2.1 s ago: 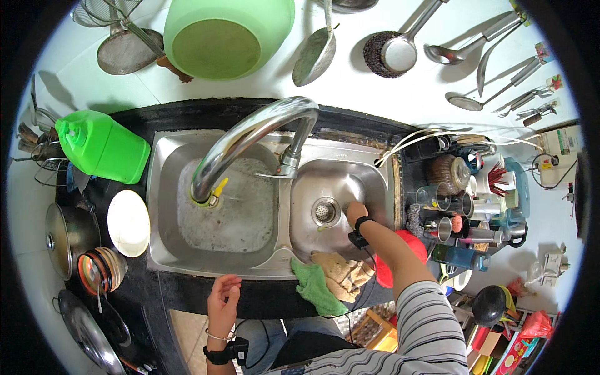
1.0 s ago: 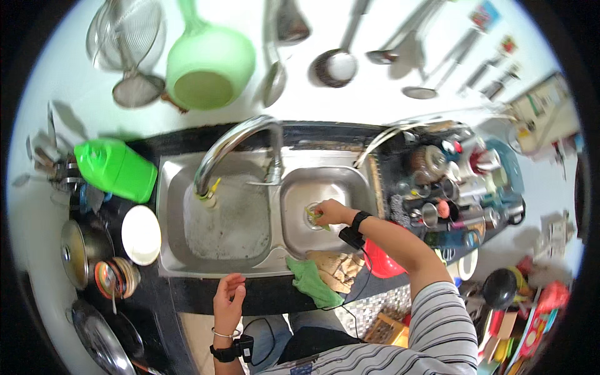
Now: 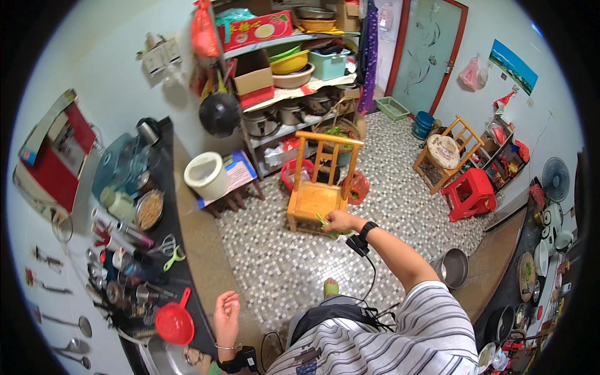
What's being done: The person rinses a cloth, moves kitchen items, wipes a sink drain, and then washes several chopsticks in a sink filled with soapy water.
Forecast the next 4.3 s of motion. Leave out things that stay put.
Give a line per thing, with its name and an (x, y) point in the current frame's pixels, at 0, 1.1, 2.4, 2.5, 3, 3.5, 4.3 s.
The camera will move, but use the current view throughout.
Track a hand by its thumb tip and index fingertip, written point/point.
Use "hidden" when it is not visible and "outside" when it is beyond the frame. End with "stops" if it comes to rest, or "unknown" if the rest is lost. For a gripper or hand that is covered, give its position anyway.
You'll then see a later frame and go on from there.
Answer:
green vegetable scraps: (326, 225) (289, 175) hidden hidden hidden hidden hidden
yellow wooden chair: (319, 189) (319, 189) (318, 177) (319, 179) (301, 193) (268, 205) (240, 213)
left hand: (237, 302)/(233, 294) (230, 164)/(230, 163) (229, 153)/(228, 152) (230, 152)/(229, 150) (253, 173)/(247, 168) (232, 234)/(221, 231) (206, 282)/(199, 291)
right hand: (326, 232)/(330, 229) (286, 168)/(290, 172) (324, 147)/(325, 142) (323, 149)/(325, 145) (307, 183)/(304, 178) (268, 201)/(265, 196) (215, 184)/(214, 181)

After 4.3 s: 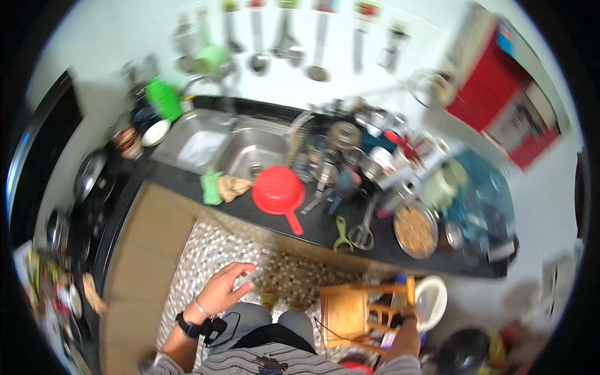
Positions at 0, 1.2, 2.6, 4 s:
yellow wooden chair: (361, 315) (285, 223) stops
left hand: (254, 285)/(255, 269) (128, 129)/(136, 126) (165, 146)/(172, 147) (192, 134)/(199, 137)
right hand: (405, 309)/(410, 309) (174, 136)/(176, 134) (214, 153)/(230, 148) (186, 154)/(188, 154)

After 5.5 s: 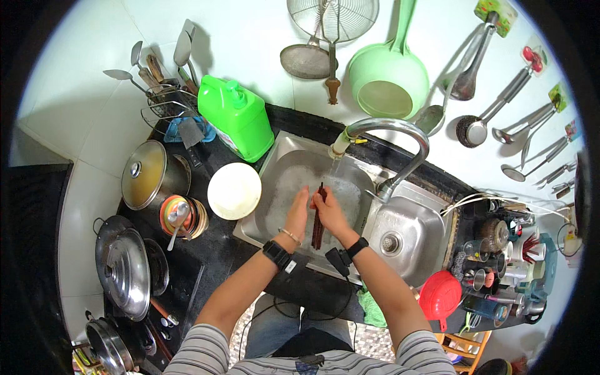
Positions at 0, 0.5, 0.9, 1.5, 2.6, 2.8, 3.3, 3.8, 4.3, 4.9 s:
bunch of brown chopsticks: (319, 219) (327, 227) (316, 214) (327, 211) (320, 208) (320, 214) (310, 203) (317, 209) (299, 198) (314, 218)
left hand: (303, 189)/(306, 186) (274, 213)/(281, 208) (279, 203)/(286, 204) (326, 196)/(334, 202) (305, 213)/(310, 220) (317, 208)/(330, 222) (305, 207)/(322, 215) (289, 209)/(296, 228) (274, 191)/(283, 200) (309, 198)/(320, 202)
right hand: (317, 191)/(316, 193) (334, 196)/(335, 197) (311, 197)/(312, 195) (327, 198)/(321, 197) (324, 211)/(316, 216) (320, 213)/(311, 221) (311, 211)/(309, 219) (321, 207)/(337, 209) (293, 201)/(294, 197) (305, 195)/(306, 193)

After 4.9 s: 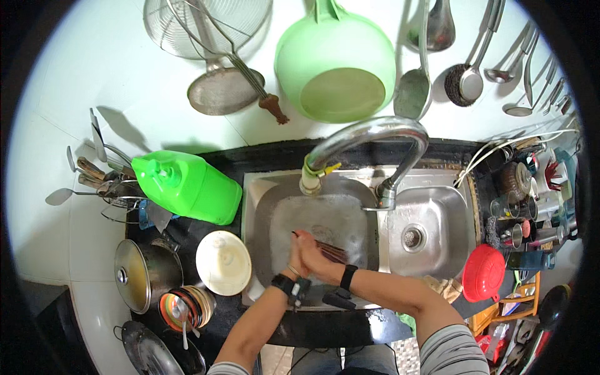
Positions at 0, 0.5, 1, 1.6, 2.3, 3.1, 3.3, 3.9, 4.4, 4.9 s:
bunch of brown chopsticks: (322, 248) (313, 247) (310, 235) (322, 231) (322, 221) (332, 227) (315, 231) (321, 262) (318, 263) (324, 254)
left hand: (308, 230)/(322, 228) (299, 232)/(316, 230) (313, 239)/(327, 245) (298, 241)/(325, 243) (262, 262)/(281, 258) (261, 268)/(280, 259) (266, 264)/(285, 256) (277, 258)/(290, 250) (292, 250)/(299, 239) (288, 264)/(295, 253)
right hand: (301, 230)/(303, 225) (308, 228)/(308, 227) (315, 242)/(315, 251) (319, 240)/(324, 238) (328, 234)/(336, 221) (332, 249)/(328, 235) (320, 248)/(319, 237) (315, 269)/(316, 265) (304, 264)/(309, 263) (311, 257)/(318, 261)

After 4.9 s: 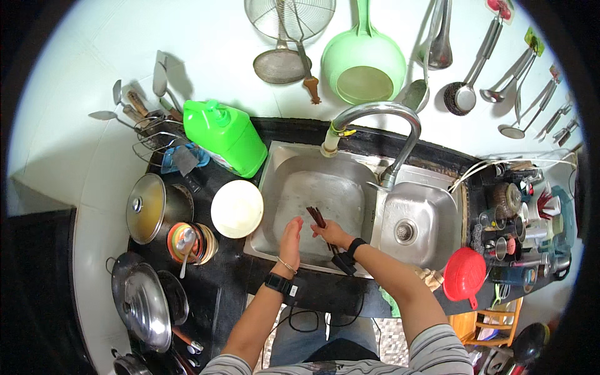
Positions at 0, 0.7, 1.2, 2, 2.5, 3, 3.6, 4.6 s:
bunch of brown chopsticks: (322, 227) (331, 237) (327, 242) (333, 239) (329, 213) (334, 222) (338, 227) (342, 239)
left hand: (291, 222)/(298, 217) (321, 239)/(337, 229) (329, 245)/(334, 241) (308, 247)/(328, 235) (313, 229)/(327, 226) (305, 225)/(316, 212) (327, 237)/(315, 233) (240, 238)/(245, 238)
right hand: (310, 226)/(315, 232) (325, 235)/(323, 229) (326, 239)/(323, 235) (326, 232)/(331, 231) (323, 220)/(329, 229) (332, 230)/(333, 226) (347, 226)/(351, 223) (350, 252)/(357, 241)

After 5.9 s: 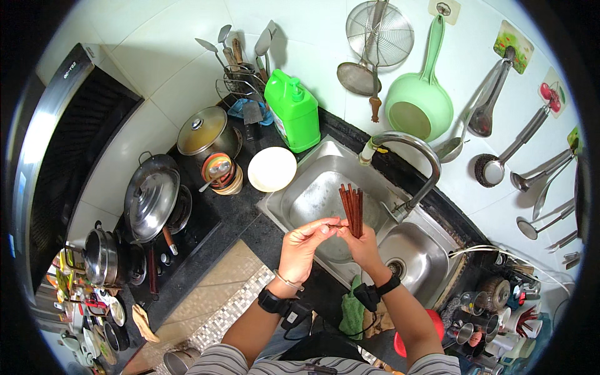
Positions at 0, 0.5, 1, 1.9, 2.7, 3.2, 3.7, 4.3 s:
bunch of brown chopsticks: (354, 214) (358, 218) (359, 220) (366, 228) (367, 226) (369, 226) (369, 230) (357, 232)
single brown chopstick: (332, 226) (336, 228) (337, 229) (337, 237) (337, 236) (342, 234) (345, 236) (329, 248)
left hand: (325, 226)/(333, 222) (323, 231)/(331, 225) (322, 227)/(335, 223) (323, 235)/(333, 230) (325, 235)/(335, 234) (327, 233)/(337, 231) (322, 230)/(331, 224) (306, 236)/(319, 234)
right hand: (341, 229)/(339, 226) (347, 227)/(349, 224) (349, 231)/(350, 226) (349, 238)/(352, 235) (348, 238)/(351, 234) (350, 238)/(352, 234) (361, 245)/(372, 244) (347, 257)/(355, 251)

